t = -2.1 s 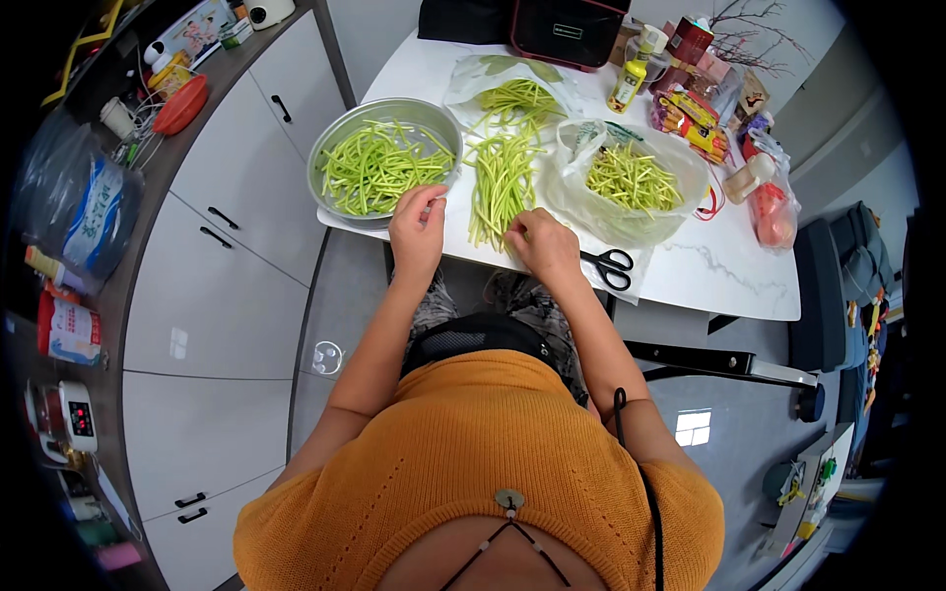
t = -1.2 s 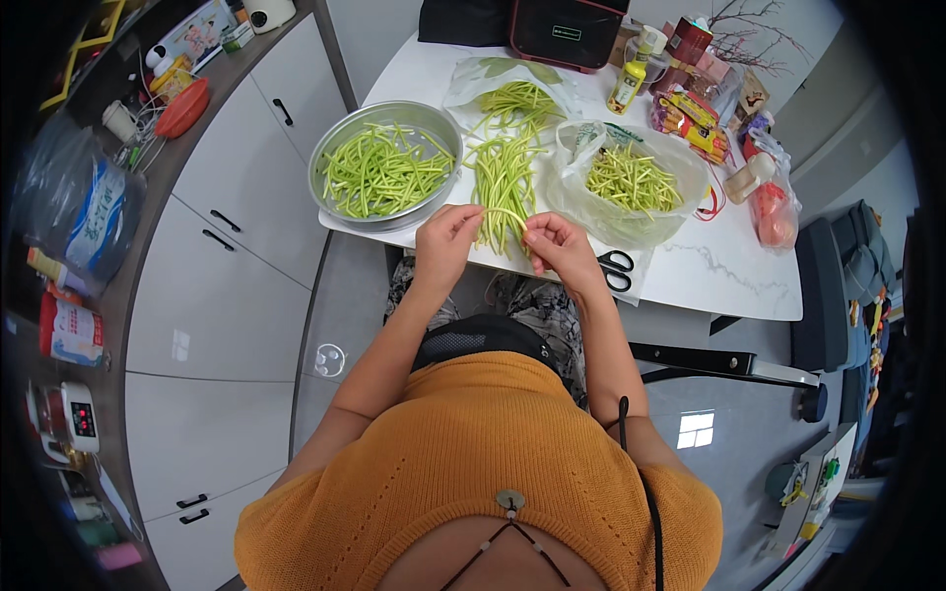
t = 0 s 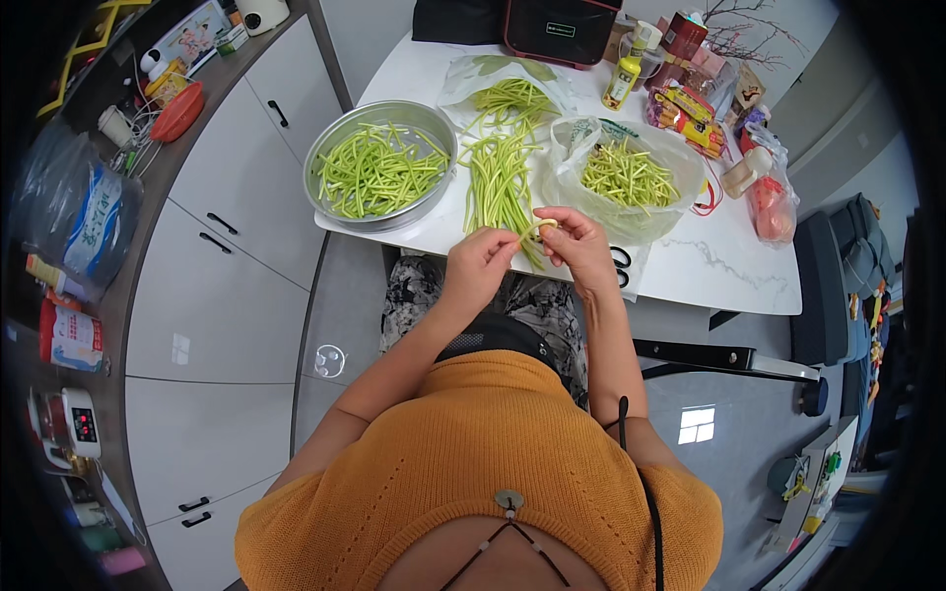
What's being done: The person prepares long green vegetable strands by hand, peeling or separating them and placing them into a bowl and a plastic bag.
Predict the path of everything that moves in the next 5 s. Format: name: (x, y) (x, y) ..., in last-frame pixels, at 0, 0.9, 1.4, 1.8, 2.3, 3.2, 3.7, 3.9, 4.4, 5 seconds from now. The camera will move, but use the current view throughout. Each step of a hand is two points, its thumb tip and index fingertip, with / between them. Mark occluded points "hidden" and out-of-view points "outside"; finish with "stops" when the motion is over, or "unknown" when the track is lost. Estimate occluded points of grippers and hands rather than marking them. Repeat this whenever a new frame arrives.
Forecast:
long green vegetable strand: (534, 228) (501, 221) (543, 206) (539, 177) (559, 138) (505, 197) (506, 199) (510, 205) (517, 210) (521, 216)
left hand: (514, 248)/(514, 242) (487, 228)/(490, 216) (500, 241)/(508, 228) (505, 246)/(512, 230) (499, 242)/(505, 225) (474, 214)/(475, 201) (477, 217)/(480, 204) (484, 221)/(485, 211) (492, 227)/(495, 217) (496, 230)/(500, 220)
right hand: (544, 226)/(536, 218) (533, 252)/(541, 234) (576, 220)/(578, 216) (592, 200)/(589, 191) (634, 193)/(629, 185) (600, 220)/(587, 216) (576, 249)/(553, 203) (572, 258)/(543, 203) (585, 240)/(554, 208) (571, 260)/(544, 203)

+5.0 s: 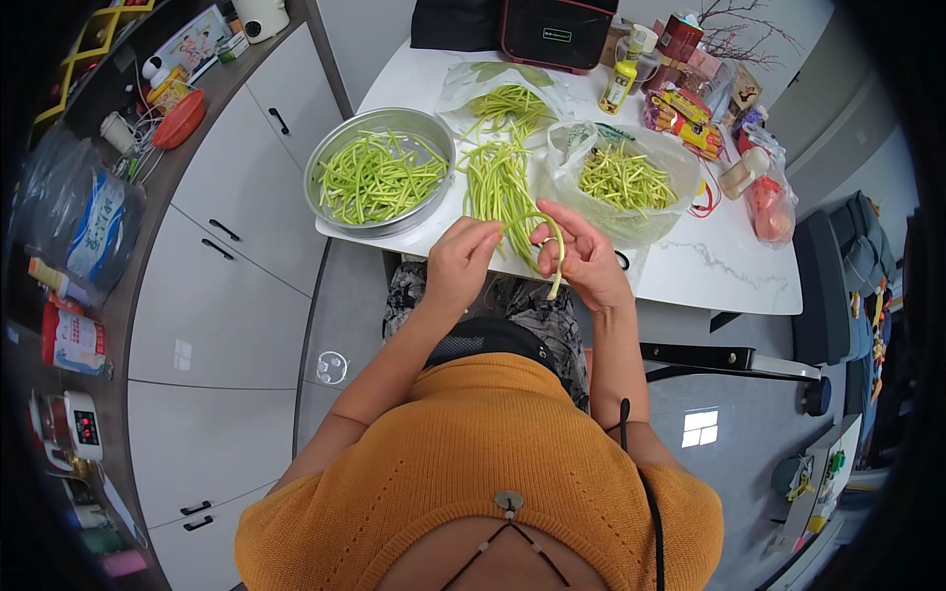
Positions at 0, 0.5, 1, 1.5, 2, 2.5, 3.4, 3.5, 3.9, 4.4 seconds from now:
long green vegetable strand: (517, 220) (529, 236) (530, 234) (524, 229) (531, 236) (535, 233) (532, 234) (533, 236) (537, 242) (537, 233)
left hand: (494, 235)/(497, 225) (504, 246)/(509, 235) (507, 249)/(512, 239) (499, 239)/(502, 230) (508, 248)/(513, 238) (514, 250)/(518, 239) (513, 247)/(517, 233) (517, 252)/(520, 238) stops
right hand: (567, 263)/(540, 208) (566, 238)/(551, 224) (577, 221)/(564, 208) (587, 234)/(551, 216) (559, 247)/(544, 220) (572, 226)/(558, 214) (556, 247)/(549, 218) (554, 249)/(546, 217) (556, 236)/(548, 223) (568, 223)/(567, 203)

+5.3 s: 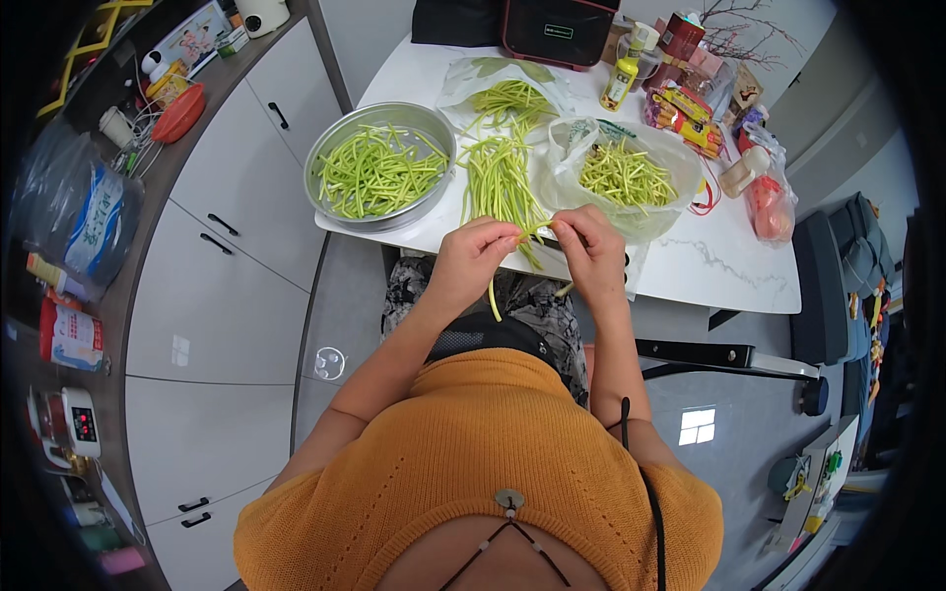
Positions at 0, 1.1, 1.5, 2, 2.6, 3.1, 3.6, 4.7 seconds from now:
long green vegetable strand: (534, 229) (642, 172) hidden hidden hidden hidden hidden hidden
long green vegetable strand: hidden hidden hidden hidden (524, 244) (503, 224) (531, 227) (520, 236)
left hand: (512, 241)/(515, 232) (494, 226)/(499, 216) (484, 225)/(489, 217) (482, 231)/(487, 222) (494, 230)/(506, 211) (468, 209)/(473, 195) (503, 245)/(508, 233) (511, 246)/(516, 243)
right hand: (558, 226)/(556, 222) (657, 172)/(658, 165) (601, 201)/(599, 192) (552, 219)/(554, 215) (535, 250)/(526, 244) (544, 256)/(532, 256) (577, 230)/(569, 230) (544, 234)/(545, 229)

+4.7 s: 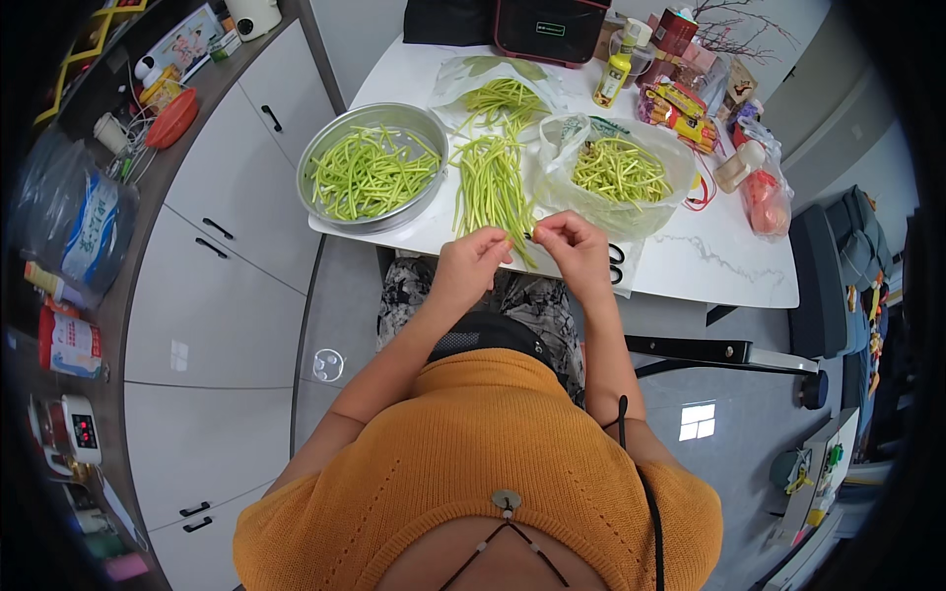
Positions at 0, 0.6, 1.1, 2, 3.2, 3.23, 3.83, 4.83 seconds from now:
long green vegetable strand: (514, 235) (484, 225) (452, 188) (482, 212) (435, 154) (429, 152) hidden hidden
left hand: (505, 245)/(510, 242) (473, 218)/(480, 216) (467, 211)/(473, 205) (465, 211)/(468, 206) (426, 193)/(428, 192) (419, 188)/(420, 186) (413, 187)/(411, 176) (481, 208)/(486, 202)
right hand: (538, 233)/(539, 227) (518, 262)/(520, 260) (530, 239)/(523, 230) (534, 231)/(533, 232) (571, 219)/(574, 211) (579, 212)/(583, 202) (546, 204)/(545, 195) (528, 218)/(534, 216)

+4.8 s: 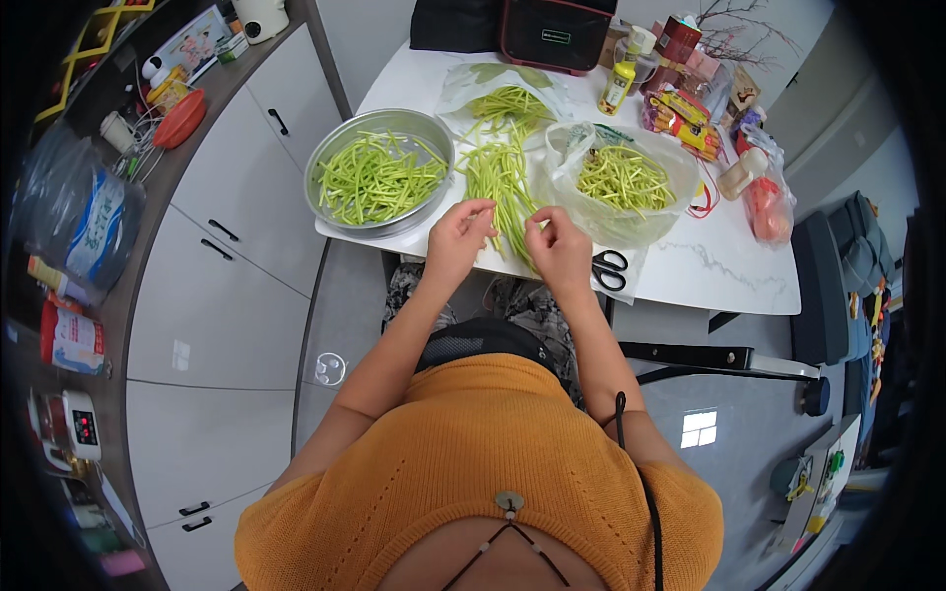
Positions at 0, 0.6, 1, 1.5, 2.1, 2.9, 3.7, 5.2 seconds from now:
long green vegetable strand: (506, 207) (494, 216) (519, 234) (519, 232) (514, 238) (519, 231) stops
left hand: (486, 214)/(491, 208) (488, 219)/(501, 222) (506, 246)/(515, 252) (505, 246)/(516, 253) (507, 249)/(516, 255) (506, 246)/(516, 251) (506, 245)/(517, 251) (512, 252)/(518, 256)
right hand: (532, 225)/(539, 223) (549, 216)/(542, 215) (595, 202)/(559, 204) (583, 211)/(537, 206) (555, 221)/(539, 206) (573, 225)/(540, 205) (583, 223)/(546, 205) (561, 219)/(559, 211)

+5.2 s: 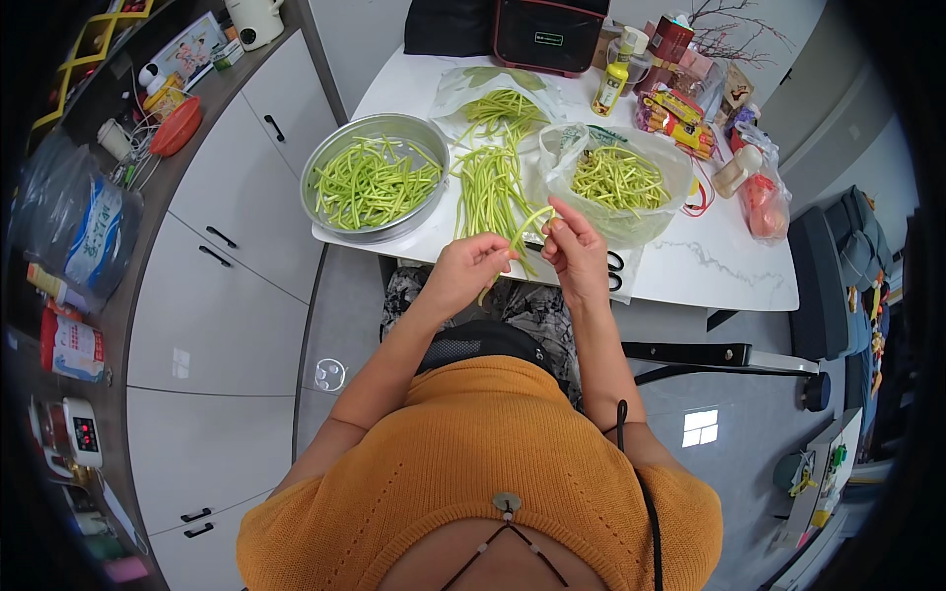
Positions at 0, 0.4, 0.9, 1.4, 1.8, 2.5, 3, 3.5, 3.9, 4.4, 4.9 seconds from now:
long green vegetable strand: (516, 236) (512, 235) (437, 204) (443, 205) (457, 210) (507, 217) (520, 237) (512, 236) (426, 163) (362, 160) hidden
left hand: (507, 254)/(514, 257) (503, 249)/(511, 251) (428, 198)/(438, 193) (434, 200)/(442, 195) (453, 210)/(450, 194) (482, 236)/(486, 223) (502, 252)/(509, 238) (499, 249)/(504, 239) (411, 190)/(410, 180) (373, 177)/(367, 161) (454, 224)/(457, 212)
right hand: (555, 220)/(553, 212) (539, 229)/(536, 224) (591, 209)/(588, 200) (534, 237)/(534, 226) (502, 263)/(503, 255) (543, 239)/(526, 212) (544, 230)/(533, 219) (538, 230)/(539, 228) (570, 230)/(571, 226) (622, 179)/(626, 162) (510, 222)/(523, 218)

